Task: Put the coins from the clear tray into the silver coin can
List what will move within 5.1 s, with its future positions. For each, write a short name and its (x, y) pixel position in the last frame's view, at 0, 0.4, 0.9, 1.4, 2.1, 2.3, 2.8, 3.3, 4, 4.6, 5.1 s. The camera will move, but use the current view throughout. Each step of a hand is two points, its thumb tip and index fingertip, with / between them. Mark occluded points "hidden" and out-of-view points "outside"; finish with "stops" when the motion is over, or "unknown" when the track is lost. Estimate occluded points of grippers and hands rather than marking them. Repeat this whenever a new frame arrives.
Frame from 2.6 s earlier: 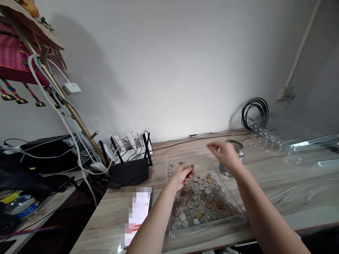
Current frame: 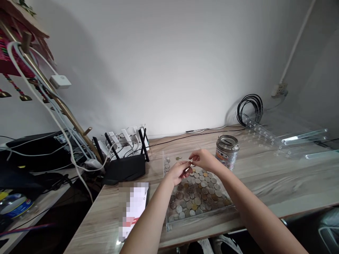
left hand: (191, 163)/(193, 165) (189, 166)/(191, 164) (189, 160)/(191, 164) (189, 168)/(192, 165) (192, 161)/(191, 167) (190, 160)/(190, 165) (190, 165)/(191, 164) (187, 161)/(190, 161) (182, 156)/(189, 159) (181, 153)/(189, 154) (183, 160)/(187, 160)
right hand: (194, 160)/(191, 159) (229, 138)/(228, 136) (189, 164)/(188, 162) (228, 139)/(228, 140) (210, 143)/(207, 142) (191, 163)/(189, 164) (230, 139)/(229, 137) (189, 162)/(187, 162) (227, 134)/(226, 135) (206, 145)/(203, 147) (225, 139)/(225, 141)

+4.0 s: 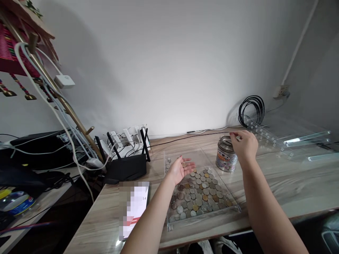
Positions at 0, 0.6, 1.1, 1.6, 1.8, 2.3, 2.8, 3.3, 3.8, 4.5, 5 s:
handful of coins: hidden hidden hidden hidden hidden (192, 183) (200, 186) (203, 194) (202, 199) (209, 197) (211, 199)
left hand: (183, 156)/(190, 160) (182, 153)/(190, 155) (185, 160)/(188, 160) (187, 162)/(190, 162) (186, 162)/(189, 161) (190, 180)/(186, 167) (200, 204)/(198, 188) (202, 216)/(203, 203) (201, 218)/(204, 213) (209, 211)/(212, 205) (209, 221)/(212, 207)
right hand: (228, 136)/(227, 136) (207, 146)/(205, 148) (226, 141)/(227, 143) (232, 144)/(232, 144) (229, 141)/(229, 141) (195, 186)/(192, 171) (208, 204)/(198, 181) (212, 210)/(205, 197) (214, 219)/(207, 210) (223, 210)/(216, 206) (230, 202)/(221, 202)

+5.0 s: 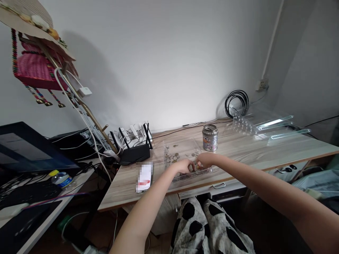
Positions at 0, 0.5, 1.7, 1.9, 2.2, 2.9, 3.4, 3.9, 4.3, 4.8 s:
handful of coins: (194, 167) (194, 165) (191, 166) (187, 159) (178, 156) (168, 165) (170, 168) (172, 166) (175, 154) (179, 148)
left hand: (191, 178)/(195, 171) (190, 173)/(195, 168) (192, 175)/(193, 172) (191, 157)/(192, 155) (180, 150)/(180, 151) (164, 162)/(168, 157) (168, 164)/(171, 160) (170, 161)/(173, 159) (174, 150)/(175, 148) (181, 146)/(183, 144)
right hand: (207, 167)/(202, 169) (205, 168)/(198, 166) (201, 164)/(200, 163) (190, 154)/(190, 154) (182, 147)/(182, 148) (191, 167)/(188, 164) (188, 164)/(186, 159) (188, 163)/(187, 161) (174, 148)/(176, 151) (209, 127)/(209, 129)

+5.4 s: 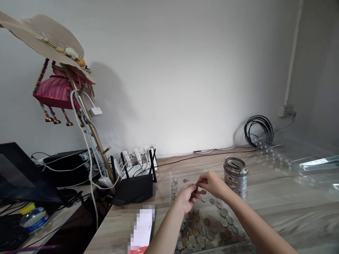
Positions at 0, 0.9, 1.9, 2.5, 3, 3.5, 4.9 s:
right hand: (200, 184)/(197, 186) (196, 184)/(195, 189) (202, 177)/(202, 176) (225, 161)/(224, 160) (207, 173)/(204, 171) (204, 179)/(203, 179) (220, 162)/(218, 162)

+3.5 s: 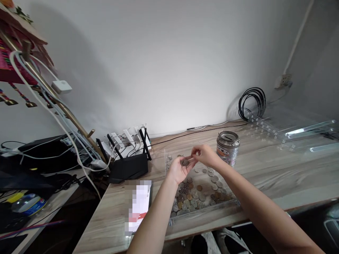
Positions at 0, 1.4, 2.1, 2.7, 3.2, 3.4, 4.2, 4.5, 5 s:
right hand: (196, 154)/(195, 154) (213, 137)/(210, 137) (215, 134)/(213, 131) (215, 135)/(213, 135) (220, 134)/(215, 134) (190, 162)/(187, 161) (226, 137)/(227, 136) (227, 136)/(226, 134) (203, 142)/(202, 143)

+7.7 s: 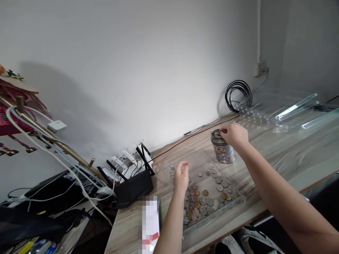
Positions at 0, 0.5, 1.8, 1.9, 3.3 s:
handful of coins: hidden hidden (208, 197) (206, 191) (180, 171)
left hand: (188, 166)/(190, 163) (197, 178)/(200, 172) (214, 200)/(213, 195) (209, 183)/(209, 186) (180, 169)/(180, 166)
right hand: (220, 131)/(219, 132) (206, 149)/(204, 149) (233, 197)/(232, 199) (225, 193)/(225, 196) (184, 171)/(183, 170)

